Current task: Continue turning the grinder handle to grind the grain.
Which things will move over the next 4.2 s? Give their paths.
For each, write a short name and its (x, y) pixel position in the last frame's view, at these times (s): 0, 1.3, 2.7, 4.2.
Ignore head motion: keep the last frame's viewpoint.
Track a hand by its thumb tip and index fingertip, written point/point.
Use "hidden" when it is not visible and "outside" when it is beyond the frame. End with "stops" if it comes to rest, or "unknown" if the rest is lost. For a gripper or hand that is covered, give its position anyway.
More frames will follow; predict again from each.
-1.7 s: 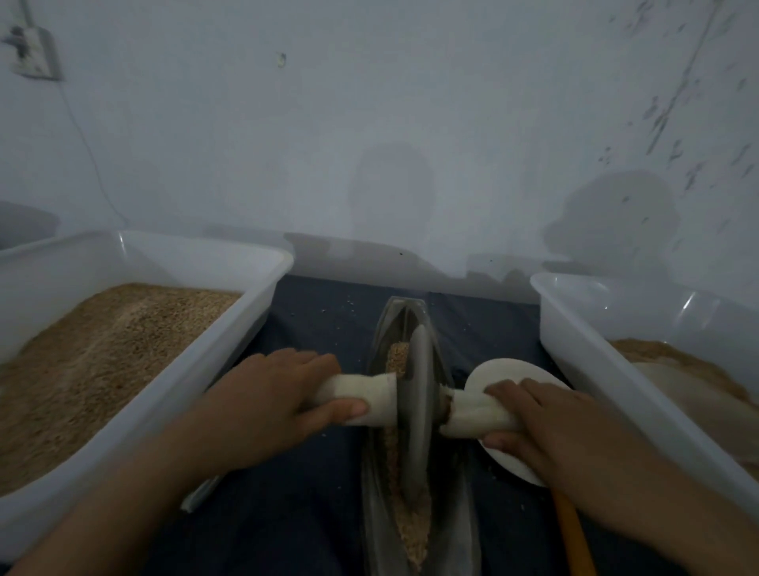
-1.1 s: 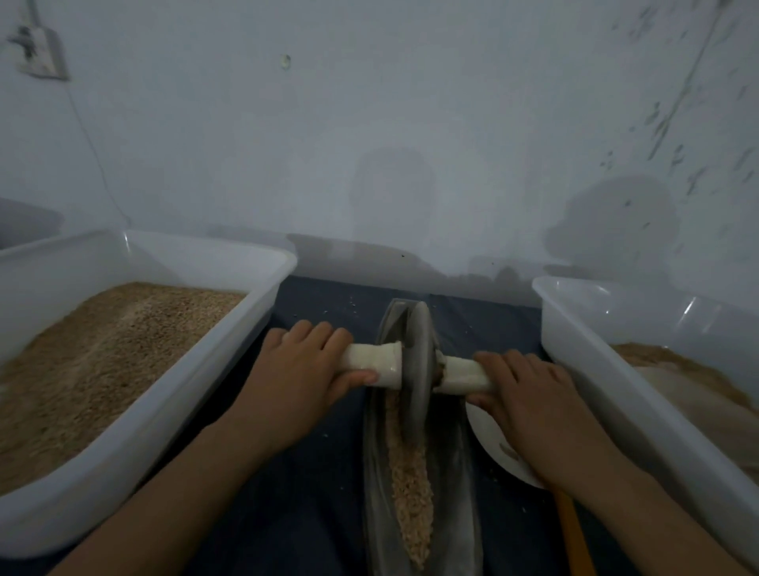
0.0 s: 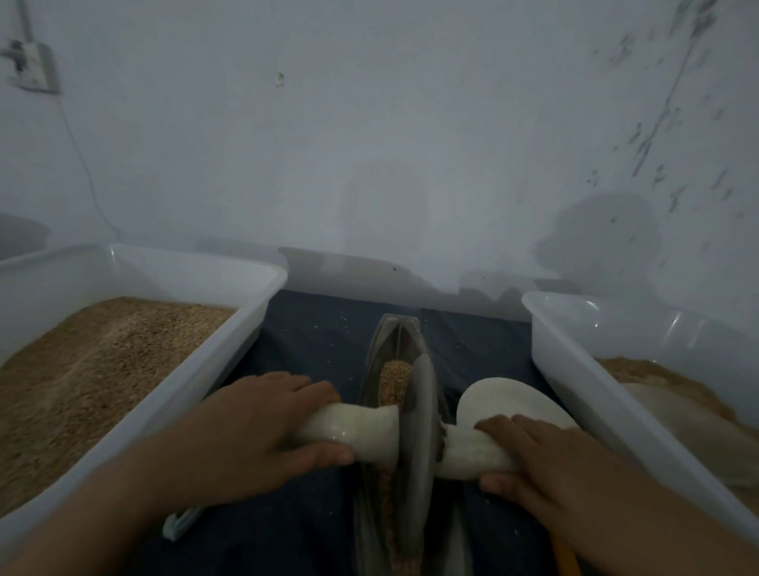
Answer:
metal grinding wheel with white-wrapped handles: (419, 443) (408, 402) (408, 397) (409, 409)
left hand: (344, 465)/(350, 416) (362, 412)/(335, 392) (364, 395)/(324, 394) (360, 420)/(343, 396)
right hand: (465, 468)/(449, 415) (453, 427)/(455, 392) (445, 424)/(455, 390) (454, 429)/(453, 382)

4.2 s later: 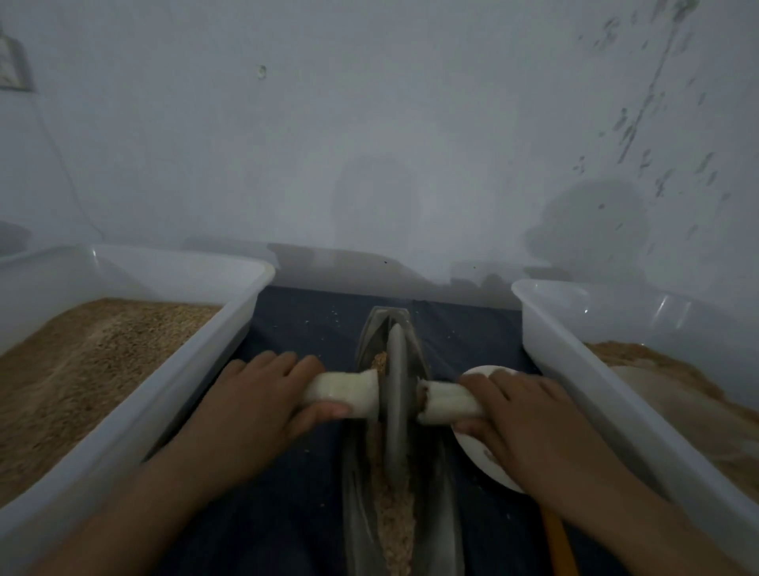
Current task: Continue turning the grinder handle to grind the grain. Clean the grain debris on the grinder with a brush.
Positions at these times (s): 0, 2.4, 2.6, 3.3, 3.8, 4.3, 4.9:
metal grinding wheel with white-wrapped handles: (398, 399) (386, 367) (388, 368) (387, 367) (388, 368) (387, 374) (390, 408)
orange-handled brush: (551, 523) hidden (557, 457) (439, 452) (435, 438) (531, 326) (410, 322)
left hand: (347, 412)/(333, 389) (349, 378)/(314, 371) (351, 384)/(315, 363) (343, 386)/(315, 358) (344, 387)/(316, 361) (339, 396)/(324, 367) (324, 432)/(327, 396)

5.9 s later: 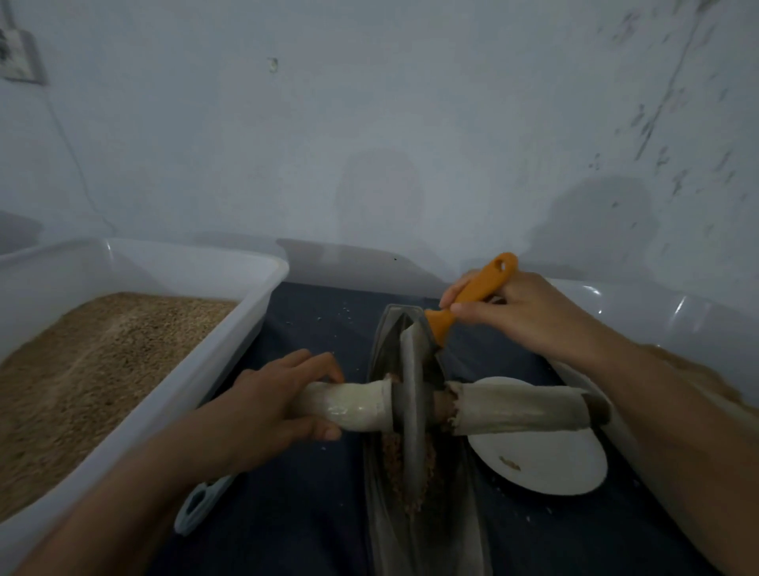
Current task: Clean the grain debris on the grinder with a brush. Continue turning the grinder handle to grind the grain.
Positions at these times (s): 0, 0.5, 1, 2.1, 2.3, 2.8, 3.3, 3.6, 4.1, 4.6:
metal grinding wheel with white-wrapped handles: (414, 407) (413, 403) (413, 400) (427, 428) (419, 389) (426, 420) (412, 374) (427, 430) (417, 378) (425, 407)
orange-handled brush: (453, 311) (507, 402) (562, 493) (554, 508) stops
left hand: (347, 431)/(346, 396) (349, 421)/(350, 393) (349, 425)/(356, 395) (353, 441)/(366, 404) (364, 411)/(359, 364) (372, 439)/(346, 406) (375, 384)/(337, 374) (359, 445)/(345, 411) (369, 394)/(340, 375) (371, 412)/(356, 389)

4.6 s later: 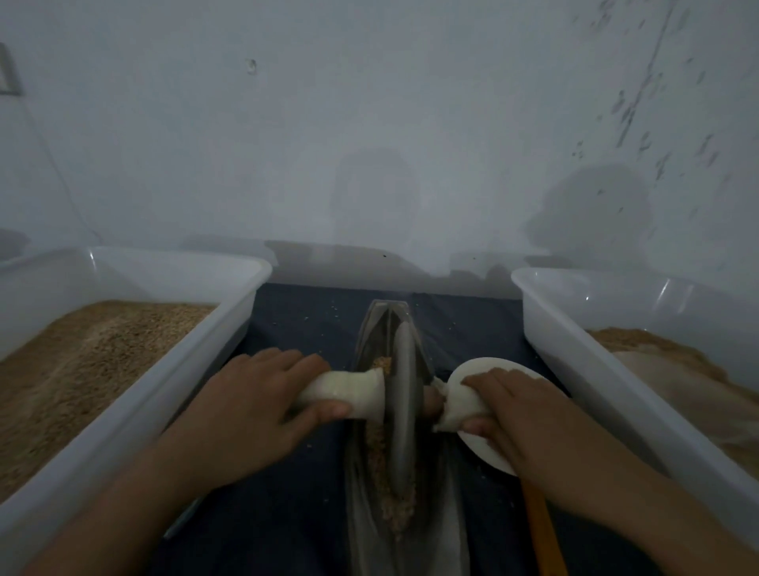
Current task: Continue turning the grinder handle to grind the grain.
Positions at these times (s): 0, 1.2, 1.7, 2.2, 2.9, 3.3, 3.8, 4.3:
metal grinding wheel with white-wrapped handles: (404, 400) (400, 397) (397, 369) (406, 425) (404, 422) (397, 371) (399, 398) (398, 410)
left hand: (346, 407)/(336, 385) (343, 419)/(334, 388) (349, 387)/(319, 365) (335, 445)/(326, 413) (331, 444)/(323, 415) (348, 392)/(333, 351) (344, 421)/(333, 387) (329, 435)/(323, 404)
right hand: (453, 408)/(443, 372) (447, 405)/(438, 365) (450, 386)/(446, 355) (458, 431)/(443, 389) (456, 431)/(444, 392) (450, 391)/(450, 361) (454, 407)/(440, 367) (452, 414)/(440, 373)

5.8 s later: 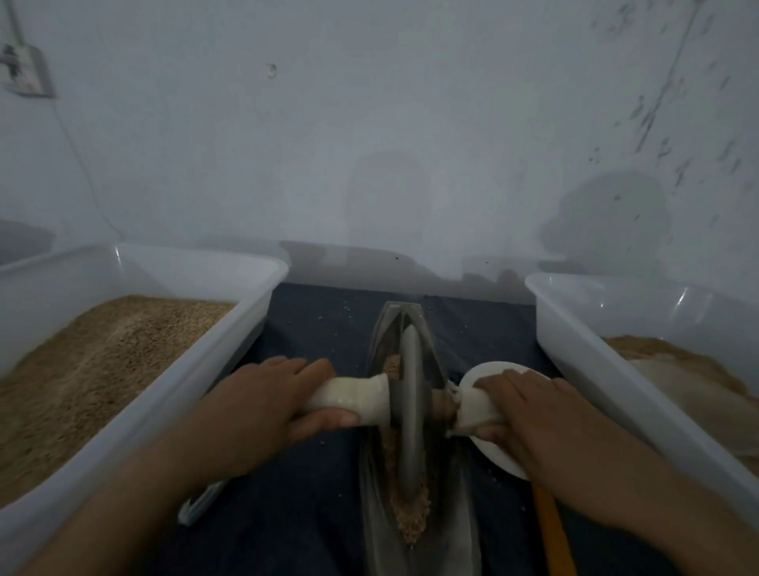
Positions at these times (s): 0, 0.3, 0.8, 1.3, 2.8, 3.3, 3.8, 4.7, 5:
metal grinding wheel with white-wrapped handles: (412, 404) (416, 419) (414, 407) (408, 374) (406, 378) (415, 428) (413, 378) (414, 397) (417, 429)
left hand: (347, 430)/(336, 400) (346, 437)/(332, 412) (348, 435)/(339, 398) (364, 399)/(344, 355) (350, 406)/(350, 352) (341, 442)/(329, 420) (369, 393)/(337, 366) (358, 421)/(344, 380) (349, 441)/(324, 425)
right hand: (466, 417)/(452, 374) (474, 429)/(460, 396) (469, 420)/(457, 377) (464, 399)/(463, 362) (464, 385)/(455, 353) (470, 439)/(457, 393) (474, 421)/(475, 384) (462, 418)/(456, 375) (475, 440)/(459, 409)

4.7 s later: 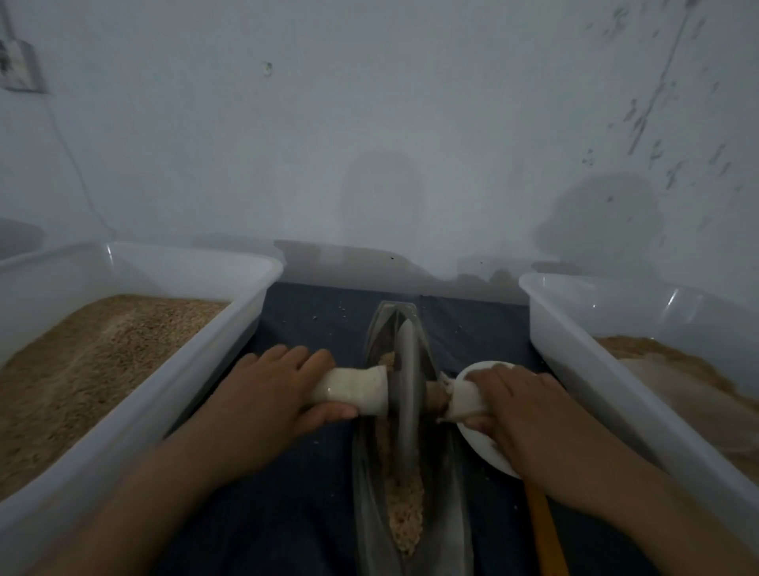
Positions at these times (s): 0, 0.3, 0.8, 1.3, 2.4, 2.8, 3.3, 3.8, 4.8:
metal grinding wheel with white-wrapped handles: (408, 395) (410, 427) (409, 399) (405, 369) (404, 402) (402, 381) (407, 425) (407, 374) (417, 418)
left hand: (352, 419)/(338, 379) (342, 439)/(318, 424) (355, 422)/(334, 380) (357, 388)/(332, 346) (344, 424)/(324, 402) (355, 401)/(331, 371) (337, 440)/(322, 420) (363, 389)/(332, 357) (352, 437)/(341, 403)
right hand: (455, 417)/(449, 374) (467, 438)/(452, 407) (462, 412)/(452, 382) (460, 386)/(456, 352) (470, 422)/(456, 390) (467, 398)/(461, 368) (475, 443)/(476, 429) (462, 402)/(463, 368) (467, 431)/(458, 425)

